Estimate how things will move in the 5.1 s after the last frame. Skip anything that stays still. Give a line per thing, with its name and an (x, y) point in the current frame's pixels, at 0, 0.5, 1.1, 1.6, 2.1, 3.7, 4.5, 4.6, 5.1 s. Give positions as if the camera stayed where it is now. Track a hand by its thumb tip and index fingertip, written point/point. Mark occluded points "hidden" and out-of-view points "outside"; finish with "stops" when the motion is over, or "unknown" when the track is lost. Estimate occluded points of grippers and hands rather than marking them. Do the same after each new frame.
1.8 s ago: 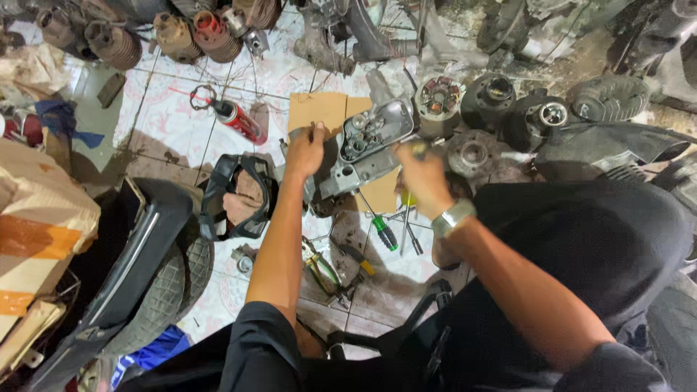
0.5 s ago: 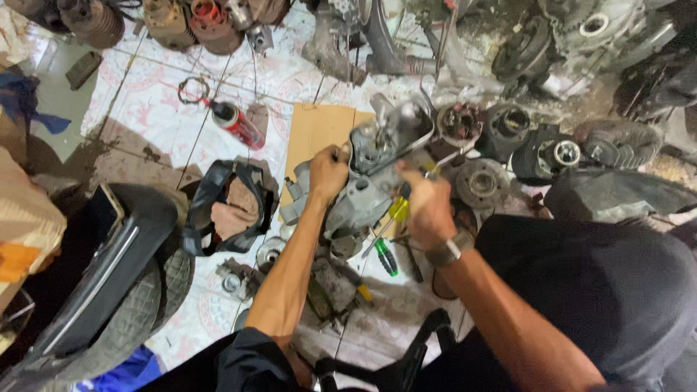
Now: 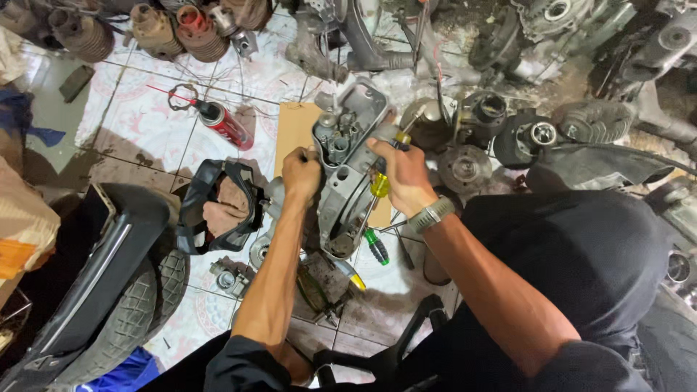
grey metal engine crankcase: (346, 169) (343, 166) (316, 152) (320, 141) (327, 140) (342, 145) (334, 144) stops
yellow and black screwdriver: (381, 184) (374, 183) (368, 127) (360, 117) (364, 119) hidden (389, 212) (387, 214) (386, 208)
left hand: (310, 149)/(315, 161) (306, 155)/(313, 163) (300, 155)/(300, 154) (305, 148)/(304, 151) (309, 149)/(311, 152) (315, 159)/(312, 152) (335, 256)/(332, 253) (337, 256)/(334, 255) (341, 252)/(333, 253)
right hand: (371, 138)/(377, 145) (359, 138)/(368, 143) (330, 97)/(345, 103) (328, 90)/(350, 87) (332, 91)/(360, 85) (370, 92)/(380, 89) (385, 198)/(393, 196) (385, 196)/(394, 196) (396, 197)/(398, 192)

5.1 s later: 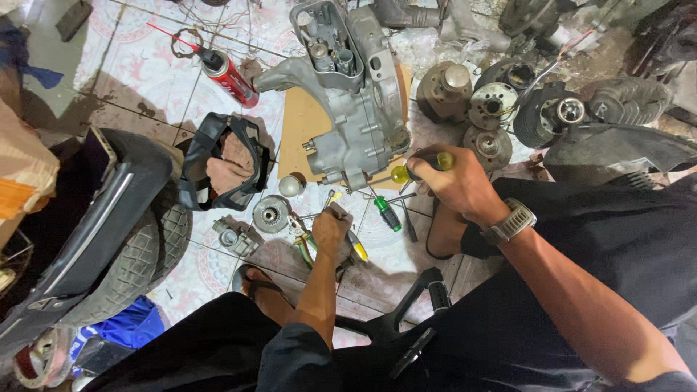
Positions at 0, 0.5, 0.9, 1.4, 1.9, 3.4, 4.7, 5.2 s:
yellow and black screwdriver: (401, 173) (387, 179) (386, 183) (389, 182) (386, 165) (374, 145) stops
left hand: (345, 218)/(337, 219) (329, 162)/(329, 163) (328, 136)/(331, 127) (332, 128)/(333, 118) (346, 110)/(348, 103) (350, 94)/(348, 96) (352, 97)/(353, 98) (360, 97)/(360, 100)
right hand: (413, 161)/(415, 157) (395, 193)/(396, 171) (393, 189)/(390, 172) (395, 187)/(389, 176) (389, 169)/(383, 168) (380, 150)/(373, 149) (370, 144)/(367, 144) (373, 144)/(369, 152)

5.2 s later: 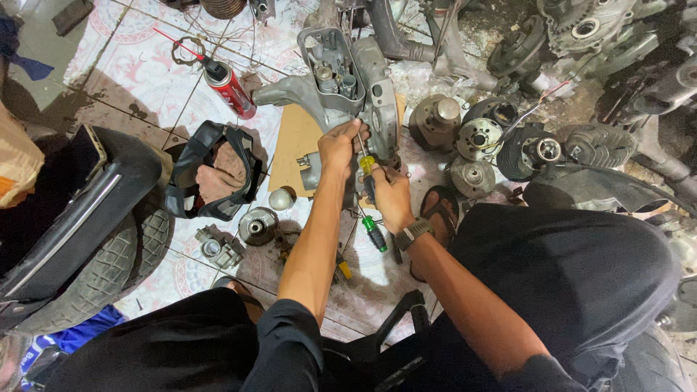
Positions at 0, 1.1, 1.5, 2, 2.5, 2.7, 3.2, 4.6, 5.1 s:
left hand: (359, 120)/(358, 122) (359, 128)/(360, 128) (358, 137)/(363, 133) (355, 135)/(361, 133) (365, 148)/(375, 145) (368, 159)/(377, 152) (366, 159)/(374, 151) (321, 122)/(324, 123) (327, 118)/(325, 124)
right hand: (370, 165)/(365, 173) (356, 176)/(365, 175) (352, 179)/(366, 176) (360, 175)/(366, 176) (364, 171)/(361, 180) (358, 177)/(365, 178) (362, 172)/(373, 174) stops

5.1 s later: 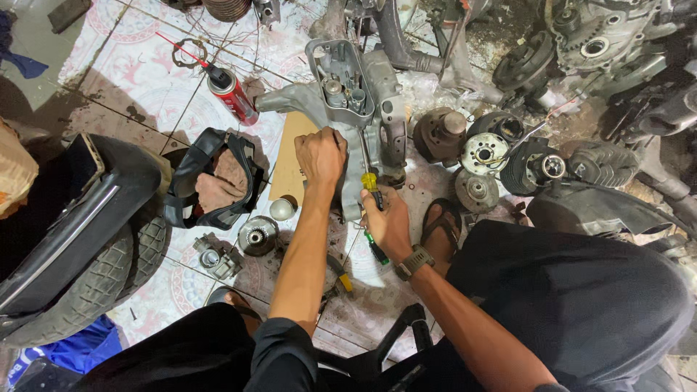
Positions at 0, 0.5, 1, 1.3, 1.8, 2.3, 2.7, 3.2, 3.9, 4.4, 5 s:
left hand: (335, 133)/(332, 139) (329, 131)/(327, 139) (343, 140)/(335, 138) (343, 139)/(335, 139) (342, 139)/(336, 141) (342, 140)/(336, 141) (342, 139)/(336, 140) (342, 139)/(336, 140) (364, 143)/(349, 146) (352, 147)/(347, 147) (351, 147)/(346, 147)
right hand: (365, 190)/(372, 190) (362, 191)/(366, 192) (362, 194)/(372, 192) (379, 189)/(370, 194) (362, 190)/(365, 197) (367, 191)/(373, 195) (366, 191)/(375, 194) (365, 190)/(374, 189) (370, 191)/(372, 191) (370, 189)/(372, 196) (376, 186)/(365, 200)

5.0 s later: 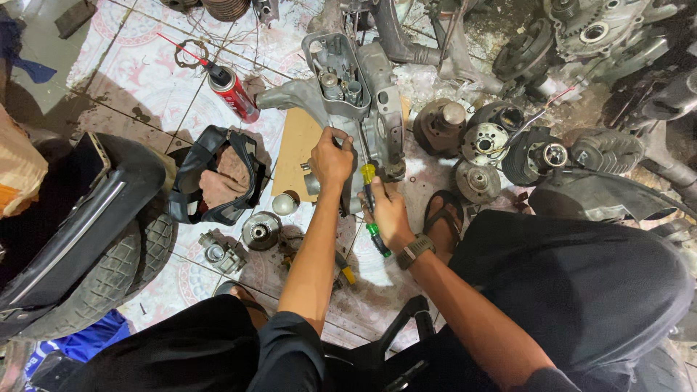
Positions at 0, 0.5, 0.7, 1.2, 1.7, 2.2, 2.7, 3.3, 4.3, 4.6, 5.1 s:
right hand: (375, 177)/(364, 191) (358, 184)/(369, 186) (368, 178)/(363, 189) (378, 176)/(364, 189) (378, 175)/(366, 188) (368, 173)/(371, 179) (358, 183)/(366, 185) (361, 184)/(370, 189) (360, 183)/(367, 187) (358, 182)/(363, 185) (353, 184)/(362, 183)

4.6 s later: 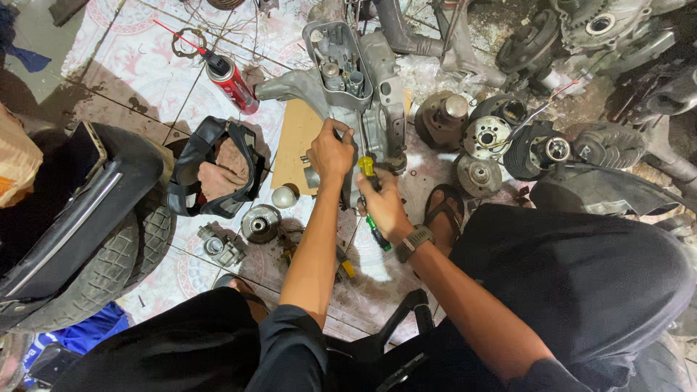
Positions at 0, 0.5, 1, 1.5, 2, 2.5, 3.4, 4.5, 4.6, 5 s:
left hand: (350, 132)/(345, 133) (350, 132)/(344, 133) (350, 132)/(345, 132) (349, 133)/(344, 132) (350, 133)/(345, 133) (342, 137)/(346, 131) (342, 212)/(318, 166) stops

